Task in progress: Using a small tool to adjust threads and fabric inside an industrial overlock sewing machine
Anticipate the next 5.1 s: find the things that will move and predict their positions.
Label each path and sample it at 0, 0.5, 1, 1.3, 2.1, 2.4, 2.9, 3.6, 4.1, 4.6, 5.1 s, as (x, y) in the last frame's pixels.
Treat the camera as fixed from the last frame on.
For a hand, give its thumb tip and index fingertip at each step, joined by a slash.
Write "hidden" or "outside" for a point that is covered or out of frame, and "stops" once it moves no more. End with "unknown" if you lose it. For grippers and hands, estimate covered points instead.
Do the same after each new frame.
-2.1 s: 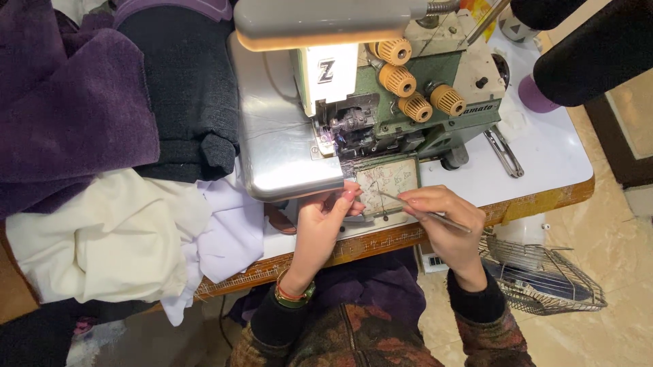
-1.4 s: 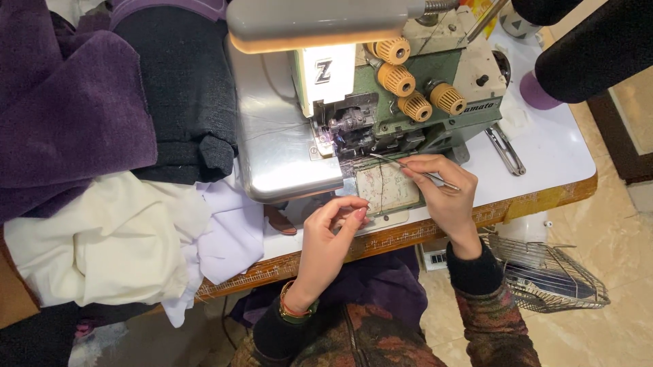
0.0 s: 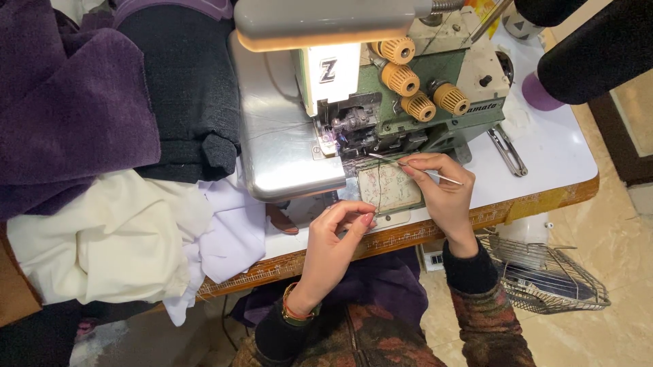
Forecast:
metal tweezers: (415, 168) (420, 168) (415, 167) (413, 167) (409, 187) (406, 176) (403, 177) (405, 178) (413, 210) (419, 217) (396, 222)
thin dark thread: (379, 187) (379, 187) (380, 187) (380, 187) (379, 187) (378, 199) (378, 204) (378, 205) (362, 187) (362, 188) (354, 187)
left hand: (369, 214)/(373, 210) (369, 215)/(373, 211) (369, 215)/(374, 212) (370, 215)/(374, 213) (370, 217)/(374, 215) (369, 217)/(374, 215) (368, 218)/(372, 215) (369, 217)/(374, 215) (361, 209)/(357, 188) (350, 194)/(356, 188) (344, 193)/(361, 188)
right hand: (402, 166)/(409, 167) (407, 168)/(414, 167) (403, 165)/(409, 165) (399, 165)/(407, 165) (395, 176)/(409, 181) (397, 164)/(410, 169) (395, 165)/(407, 167) (396, 166)/(408, 169) (403, 201)/(421, 204) (398, 215)/(405, 209) (379, 220)/(383, 216)

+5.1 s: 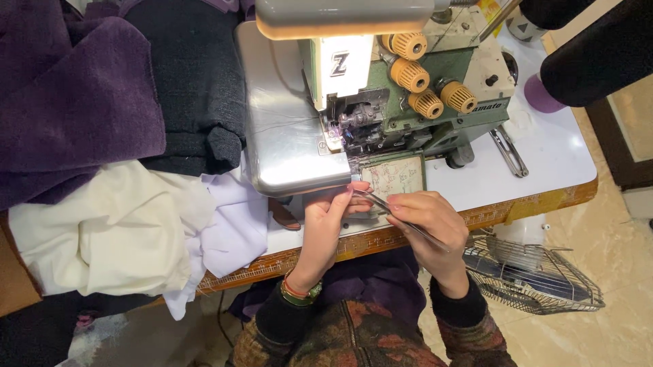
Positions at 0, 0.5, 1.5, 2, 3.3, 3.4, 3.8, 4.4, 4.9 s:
metal tweezers: (401, 218) (431, 194) (415, 171) (410, 170) (431, 217) (428, 214) (425, 226) (401, 224) (409, 184)
thin dark thread: (359, 183) (375, 174) (370, 161) (367, 160) (371, 197) (368, 198) (368, 194) (356, 187) (360, 168)
left hand: (349, 189)/(365, 184) (350, 196)/(358, 181) (357, 213)/(364, 202) (358, 213)/(365, 204) (372, 210)/(367, 197) (371, 208)/(371, 202) (347, 189)/(361, 183) (349, 189)/(368, 182) (342, 216)/(344, 194)
right hand: (384, 216)/(388, 212) (408, 185)/(407, 184) (397, 166)/(400, 165) (393, 165)/(397, 163) (402, 218)/(406, 216) (404, 216)/(408, 213) (390, 218)/(400, 213) (381, 216)/(384, 214) (397, 176)/(400, 181)

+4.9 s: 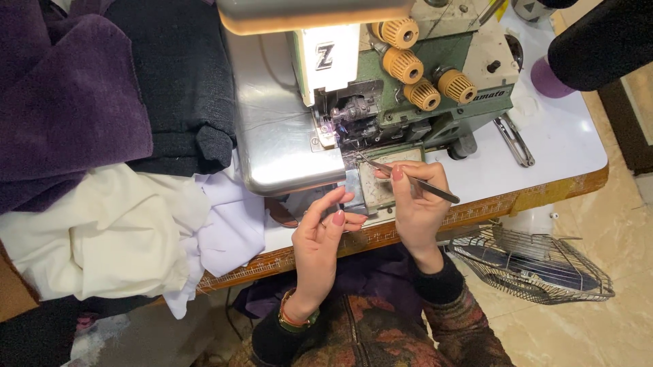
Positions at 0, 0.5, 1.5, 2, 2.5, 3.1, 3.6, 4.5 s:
metal tweezers: (409, 178) (405, 181) (402, 177) (393, 174) (392, 176) (406, 188) (435, 226) (414, 257)
thin dark thread: (357, 163) (356, 161) hidden hidden hidden hidden (369, 205) (368, 206)
left hand: (340, 213)/(342, 190) (344, 214)/(350, 197) (345, 214)/(354, 202) (349, 214)/(359, 205) (352, 214)/(362, 208) (353, 209)/(361, 200) (353, 203)/(374, 194) (360, 213)/(376, 192)
right hand: (396, 171)/(400, 176) (393, 172)/(396, 177) (390, 170)/(395, 168) (385, 176)/(393, 168) (379, 174)/(387, 172) (388, 183)/(394, 184) (432, 231)/(436, 226) (378, 266)/(392, 264)

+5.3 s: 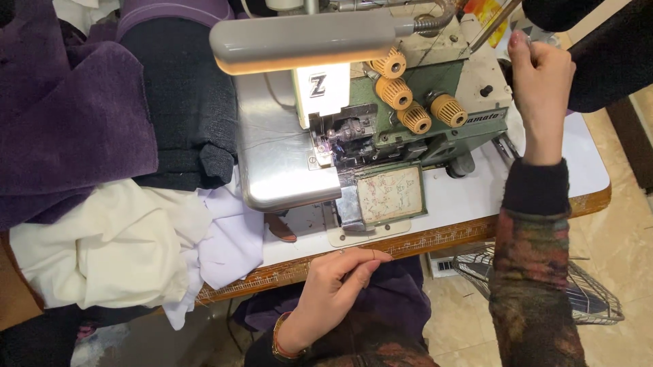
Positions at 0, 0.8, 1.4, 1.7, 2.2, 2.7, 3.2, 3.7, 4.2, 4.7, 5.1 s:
metal tweezers: (531, 43) hidden hidden (368, 100) (423, 156) (594, 89) (544, 62) (518, 48) (502, 39) (521, 61) (504, 40)
gray gooseneck lamp: (309, 42) (309, 42) (309, 42) (297, 36) (381, 137) (388, 132) stops
thin dark thread: (369, 247) (363, 233) (359, 233) (360, 238) (366, 237) (375, 235) (383, 226) (385, 220) (389, 221) (396, 222) (397, 222)
left hand: (375, 263)/(387, 258) (367, 246)/(381, 243) (363, 247)/(377, 242) (362, 250)/(376, 244) (368, 249)/(381, 243) (379, 249)/(391, 243) (388, 242)/(399, 234) (391, 233)/(401, 225) (396, 235)/(407, 227) (400, 233)/(412, 227) (401, 235)/(413, 228)
right hand: (513, 36)/(534, 74) (506, 45)/(504, 82) (570, 45)/(550, 33) (355, 46)/outside (367, 131)/(385, 114) (580, 52)/(552, 34) (495, 29)/(517, 64) (517, 54)/(526, 86) (485, 39)/(505, 70) (511, 48)/(524, 81) (489, 45)/(510, 69)

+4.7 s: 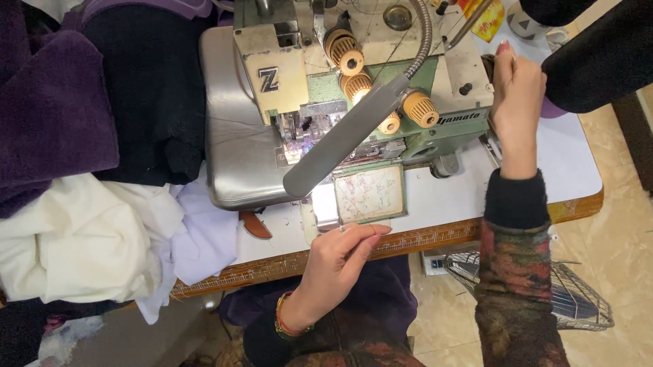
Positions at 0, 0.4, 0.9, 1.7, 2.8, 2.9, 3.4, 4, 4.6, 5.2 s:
metal tweezers: (514, 58) (499, 35) (515, 77) (556, 183) (385, 184) (383, 189) (432, 223) hidden hidden hidden
hinged machine cover with threading diagram: (365, 195) (365, 195) (365, 195) (365, 195) (365, 195) (365, 195) (365, 195) (365, 195) (370, 189) (382, 165)
thin dark thread: (371, 225) (373, 226) (376, 232) (371, 242) hidden hidden (373, 253) hidden hidden (399, 190)
left hand: (375, 237)/(388, 231) (376, 239)/(389, 232) (376, 244)/(391, 236) (375, 258)/(387, 247) (381, 267)/(388, 260) (374, 260)/(382, 254) (376, 265)/(387, 264) (397, 260)/(406, 262) (404, 226)/(413, 225) (388, 210)/(399, 203)
right hand: (504, 44)/(517, 79) (483, 40)/(505, 66) (513, 65)/(507, 100) (621, 194)/(534, 158) (375, 173)/(381, 178) (377, 181)/(385, 189) (443, 217)/(428, 214) (362, 228)/(362, 240) (389, 213)/(366, 220) (369, 209)/(365, 194)

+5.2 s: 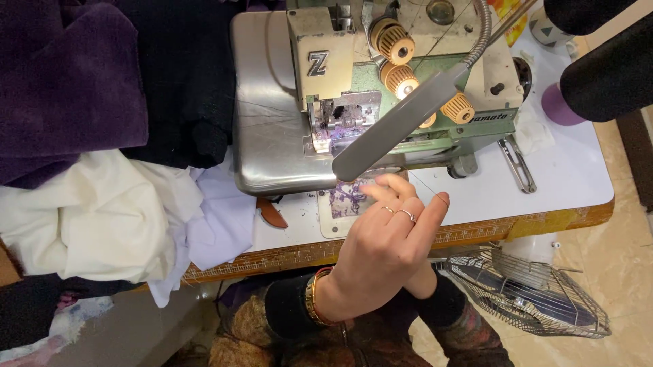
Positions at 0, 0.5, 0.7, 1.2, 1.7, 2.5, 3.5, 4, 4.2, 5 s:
metal tweezers: hidden (370, 189) (382, 198) (421, 228) (467, 262) (408, 166) (405, 224) (394, 229) (500, 250) (376, 203)
hinged machine cover with threading diagram: (406, 158) (406, 155) (406, 155) (403, 173) (398, 181) (398, 181) (398, 181) (398, 181) (398, 181) (397, 173)
thin dark thread: (423, 183) (430, 183) (432, 184) (433, 195) (425, 198) hidden hidden hidden hidden hidden
left hand: (411, 202)/(422, 196) (435, 202)/(448, 195) (442, 196)/(430, 205) (431, 212)/(443, 206) (438, 223)/(445, 211) (381, 240)/(396, 236) (384, 246)/(391, 247) (381, 252)/(388, 257) (410, 258)/(413, 255) (440, 223)/(450, 217)
right hand: (391, 201)/(387, 186) (408, 200)/(398, 193) (413, 202)/(401, 186) (393, 197)/(395, 179) (478, 271)/(442, 225) (382, 156)/(387, 152) (391, 229)/(398, 229) (385, 237)/(382, 224) (535, 264)/(492, 247) (366, 201)/(379, 224)

